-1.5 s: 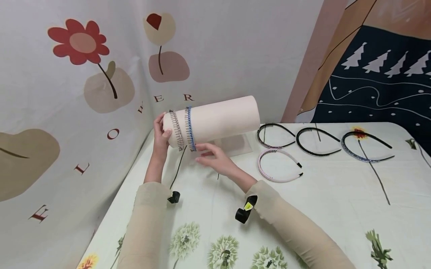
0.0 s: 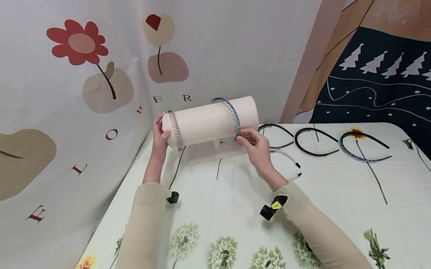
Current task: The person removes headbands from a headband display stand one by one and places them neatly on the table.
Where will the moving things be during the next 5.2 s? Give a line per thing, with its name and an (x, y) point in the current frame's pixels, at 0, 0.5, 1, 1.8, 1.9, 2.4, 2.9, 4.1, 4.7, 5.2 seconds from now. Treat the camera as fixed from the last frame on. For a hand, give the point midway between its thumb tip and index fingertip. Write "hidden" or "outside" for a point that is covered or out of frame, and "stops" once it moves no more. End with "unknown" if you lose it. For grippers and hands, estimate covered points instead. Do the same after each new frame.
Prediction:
blue toothed headband: (234, 114) (249, 110) (265, 102) (292, 93) (295, 94) (316, 101) (331, 113) (310, 162) (307, 169) (308, 171)
right hand: (232, 136) (245, 132) (259, 129) (284, 129) (287, 130) (309, 137) (328, 146) (320, 175) (322, 185) (322, 186)

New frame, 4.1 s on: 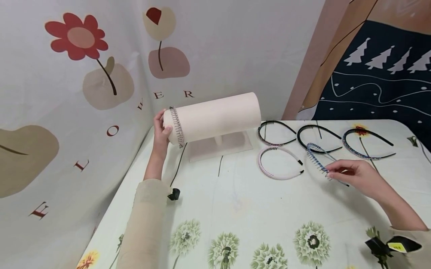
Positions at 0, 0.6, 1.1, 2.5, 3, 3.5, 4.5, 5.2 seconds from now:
blue toothed headband: (314, 159) (311, 167) stops
right hand: (323, 173) (325, 183) (325, 183) (324, 183) (318, 177) (301, 168) (242, 165) (205, 161)

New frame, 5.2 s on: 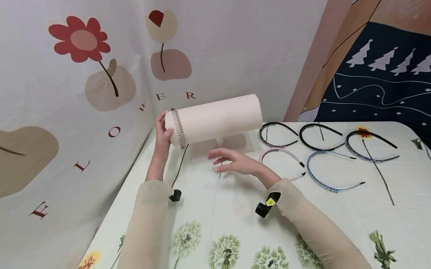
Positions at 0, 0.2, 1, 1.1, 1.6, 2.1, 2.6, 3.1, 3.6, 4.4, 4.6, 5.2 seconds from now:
pale pink and silver toothed headband: (178, 128) (178, 128) (178, 128) (178, 128) (183, 128) (190, 127) (201, 117) (212, 112) (237, 103) (332, 98) (350, 99) (388, 115)
right hand: (206, 162) (198, 160) (179, 155) (179, 155) (187, 152) (193, 149) (200, 142) (211, 140) (235, 139) (320, 144) (336, 145) (384, 151)

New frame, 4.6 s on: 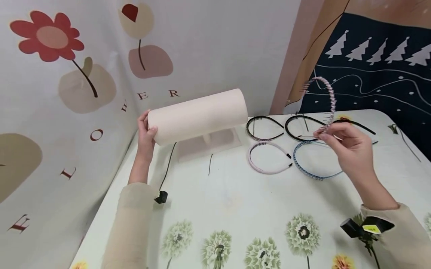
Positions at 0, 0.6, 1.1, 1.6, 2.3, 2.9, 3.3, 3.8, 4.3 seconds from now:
pale pink and silver toothed headband: (329, 89) (365, 103) (361, 136) (354, 158) (349, 159) (347, 159) stops
right hand: (318, 134) (362, 137) (382, 148) (379, 165) (372, 171) stops

